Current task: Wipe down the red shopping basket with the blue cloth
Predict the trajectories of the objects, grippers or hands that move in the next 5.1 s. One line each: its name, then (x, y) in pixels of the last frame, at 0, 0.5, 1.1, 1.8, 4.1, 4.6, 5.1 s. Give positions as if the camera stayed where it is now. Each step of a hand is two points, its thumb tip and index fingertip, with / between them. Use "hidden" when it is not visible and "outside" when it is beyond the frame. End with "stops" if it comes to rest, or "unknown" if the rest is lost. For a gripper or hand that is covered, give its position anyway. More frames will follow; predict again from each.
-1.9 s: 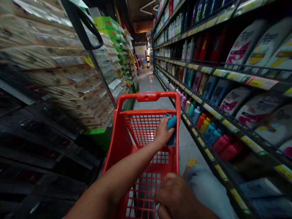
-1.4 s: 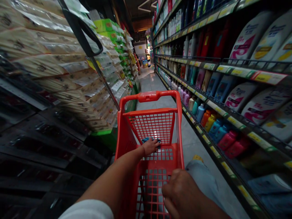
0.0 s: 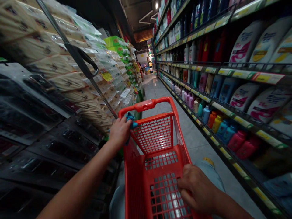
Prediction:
red shopping basket cart: (157, 159) (158, 156) (161, 166) (162, 170) (163, 165) (164, 166) (164, 163)
blue cloth: (131, 120) (167, 115) (136, 166) (135, 148) hidden hidden outside
left hand: (129, 129)/(132, 126) (172, 118)/(175, 115) (132, 154)/(135, 154) (134, 157)/(136, 155) unknown
right hand: (183, 192)/(185, 196) (184, 193)/(186, 196) (185, 189)/(188, 198) (185, 188)/(190, 198) (188, 194)/(190, 203) stops

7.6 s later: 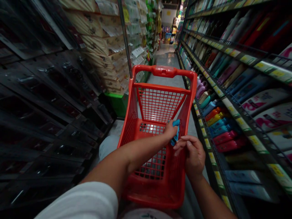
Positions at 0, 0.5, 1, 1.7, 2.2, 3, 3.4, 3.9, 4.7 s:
red shopping basket cart: (155, 134) (154, 131) (144, 126) (154, 122) (167, 114) (177, 111) (177, 108) (180, 109) (177, 108)
blue cloth: (175, 131) (180, 127) (163, 136) (152, 146) (146, 133) (123, 131) (125, 127) (128, 124) (140, 130)
left hand: (183, 119)/(180, 119) (181, 130)/(185, 122) (169, 153)/(171, 149) (141, 158)/(155, 154) (145, 139)/(152, 131) (131, 140)/(124, 132) (127, 133)/(119, 127) (130, 122)/(126, 118) (141, 138)/(140, 132)
right hand: (189, 141)/(183, 139) (193, 143)/(198, 131) (177, 159)/(182, 143) (179, 129)/(175, 119) (174, 116)/(174, 122) (178, 110)/(175, 116) (181, 110)/(178, 115) (181, 110)/(179, 116) (174, 108)/(170, 111)

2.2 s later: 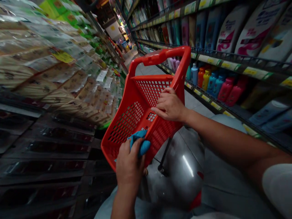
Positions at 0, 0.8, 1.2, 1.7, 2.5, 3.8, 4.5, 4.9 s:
red shopping basket cart: (146, 113) (154, 102) (153, 100) (156, 98) (153, 99) (151, 109) (149, 110) (148, 113)
blue cloth: (139, 142) (121, 155) (120, 150) (122, 145) (141, 141) (130, 128) (153, 124) (150, 127)
left hand: (142, 149)/(143, 137) (135, 157)/(123, 154) (124, 155)/(115, 153) (121, 142)/(119, 140) (147, 146)/(142, 142) (133, 131)/(128, 129) (155, 128)/(150, 126) (150, 126)/(143, 127)
right hand: (152, 110)/(159, 115) (153, 102)/(158, 108) (156, 99)/(161, 104) (156, 99)/(161, 105) (149, 102)/(151, 106) (155, 109)/(170, 110) (151, 111)/(167, 107) (148, 114)/(164, 112)

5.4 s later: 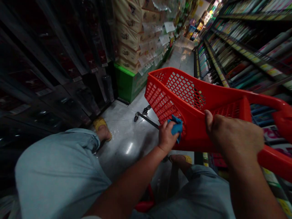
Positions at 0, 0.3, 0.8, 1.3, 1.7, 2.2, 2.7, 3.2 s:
red shopping basket cart: (198, 113) (199, 110) (197, 112) (200, 112) (216, 114) (246, 130) (263, 136) (260, 125)
blue cloth: (176, 127) (176, 121) (170, 142) (190, 137) (190, 130) (175, 144) (190, 122) (223, 103)
left hand: (176, 134)/(177, 126) (175, 124)/(175, 117) (171, 140)/(169, 135) (191, 147)/(192, 134) (190, 138)/(193, 129) (177, 148)/(181, 142) (190, 126)/(190, 113) (219, 112)/(228, 97)
right hand: (207, 116)/(218, 129) (208, 115)/(219, 128) (208, 115)/(217, 129) (206, 110)/(210, 120) outside/(281, 159) outside/(258, 157) outside/(287, 129) outside

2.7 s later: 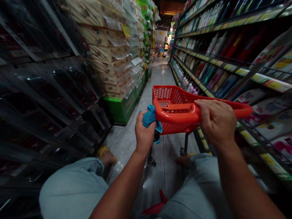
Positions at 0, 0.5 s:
blue cloth: (151, 119) (155, 102)
left hand: (152, 121)/(149, 113) (155, 107)/(156, 98)
right hand: (202, 106)/(193, 103) (238, 99)/(223, 106)

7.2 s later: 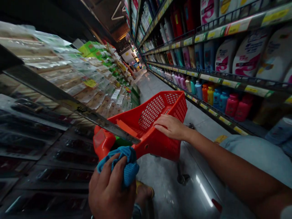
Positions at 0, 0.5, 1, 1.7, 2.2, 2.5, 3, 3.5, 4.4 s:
red shopping basket cart: (151, 127) (141, 135) (143, 139) (140, 139) (141, 137) (141, 137) (139, 135) stops
blue cloth: (122, 163) (111, 162) (119, 155) (135, 161) (131, 164) (152, 162) (145, 159) (141, 161) (169, 165)
left hand: (130, 167)/(128, 157) (123, 159)/(118, 156) (129, 154)/(124, 151) (139, 162)/(136, 160) (132, 162)/(128, 163) (148, 158)/(143, 158) (142, 154)/(135, 158) (137, 155)/(134, 156) (161, 154)/(160, 154)
right hand: (154, 127)/(154, 129) (158, 125)/(158, 126) (164, 134)/(168, 135) (172, 138)/(180, 142) (171, 138)/(180, 144) (169, 140)/(178, 146) (167, 139)/(175, 146) stops

